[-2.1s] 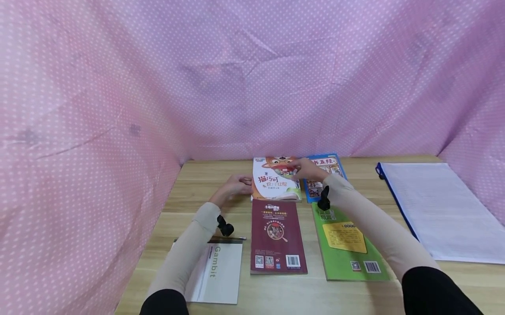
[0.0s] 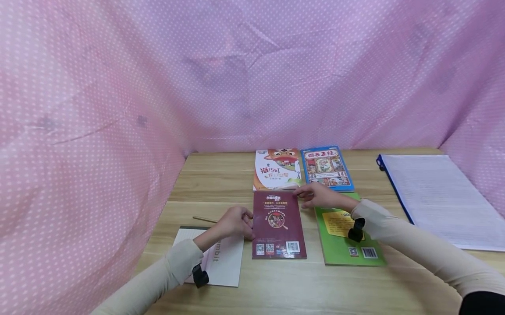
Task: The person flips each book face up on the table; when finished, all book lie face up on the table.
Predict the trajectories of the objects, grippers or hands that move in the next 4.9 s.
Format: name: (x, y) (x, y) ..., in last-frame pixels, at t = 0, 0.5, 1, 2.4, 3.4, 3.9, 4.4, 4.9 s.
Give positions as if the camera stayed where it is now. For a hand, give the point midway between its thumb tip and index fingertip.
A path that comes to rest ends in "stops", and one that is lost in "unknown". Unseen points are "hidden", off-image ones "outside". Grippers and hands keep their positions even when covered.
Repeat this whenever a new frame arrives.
maroon detective book: (278, 223) (278, 223) (279, 224) (285, 221) (287, 216) (287, 216) (279, 218) (270, 216)
left hand: (252, 230) (252, 231) (252, 231) (260, 229) (270, 226) (271, 225) (273, 223) (266, 202)
right hand: (296, 202) (296, 202) (297, 200) (299, 189) (290, 178) (288, 177) (279, 174) (269, 174)

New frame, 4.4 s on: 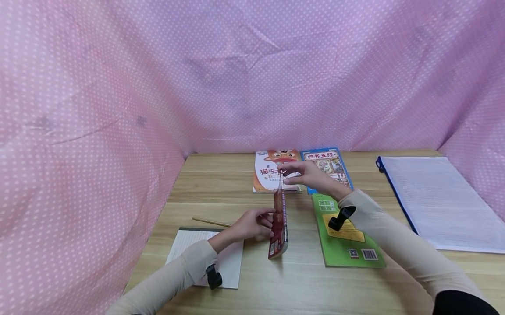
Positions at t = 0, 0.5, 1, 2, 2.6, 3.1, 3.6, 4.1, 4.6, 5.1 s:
maroon detective book: (279, 219) (270, 217) (264, 217) (257, 220) (269, 225) (275, 225) stops
left hand: (273, 224) (266, 203) (253, 186) (244, 196) (248, 208) (252, 211) (255, 214) (256, 214) (255, 215) (256, 211)
right hand: (279, 175) (269, 175) (260, 180) (271, 205) (282, 207) (291, 207) stops

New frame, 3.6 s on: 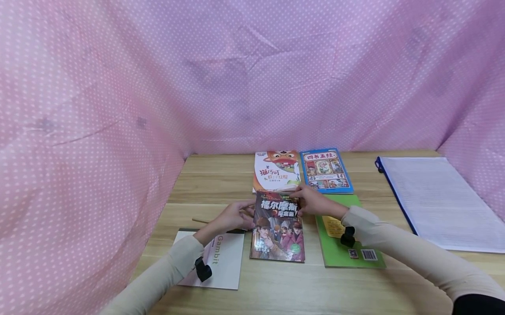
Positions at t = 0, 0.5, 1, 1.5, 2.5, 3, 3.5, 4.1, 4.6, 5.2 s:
left hand: (254, 215) (255, 215) (255, 216) (256, 212) (308, 220) (316, 224) (318, 234) stops
right hand: (292, 207) (293, 206) (293, 206) (294, 206) (329, 196) (354, 198) (356, 203) stops

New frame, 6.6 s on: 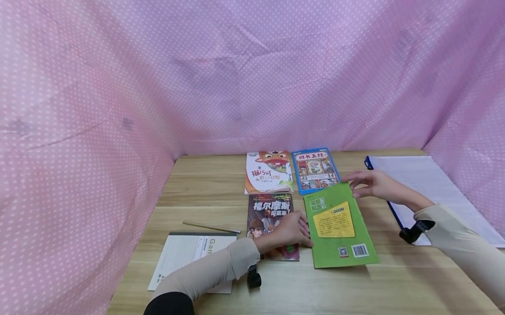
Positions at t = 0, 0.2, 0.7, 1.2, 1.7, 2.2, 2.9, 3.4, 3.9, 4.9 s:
green and yellow book: (339, 224) (338, 224) (332, 222) (328, 221) (320, 220) (313, 220) (302, 224) (306, 226) (315, 226) (325, 227)
left hand: (311, 238) (311, 238) (311, 238) (313, 234) (315, 222) (306, 209) (290, 207) (286, 212) (293, 217) (301, 221)
right hand: (348, 189) (345, 187) (336, 182) (328, 179) (318, 180) (305, 182) (299, 197) (308, 202) (321, 205) (336, 206)

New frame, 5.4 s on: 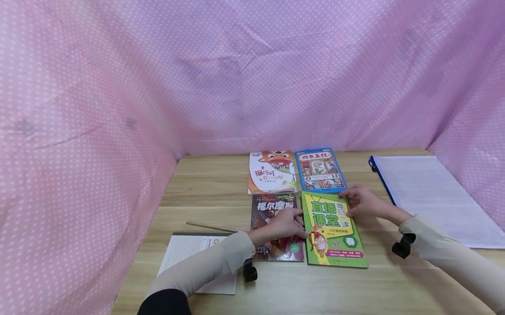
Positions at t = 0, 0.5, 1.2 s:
left hand: (307, 225) (307, 227) (308, 236)

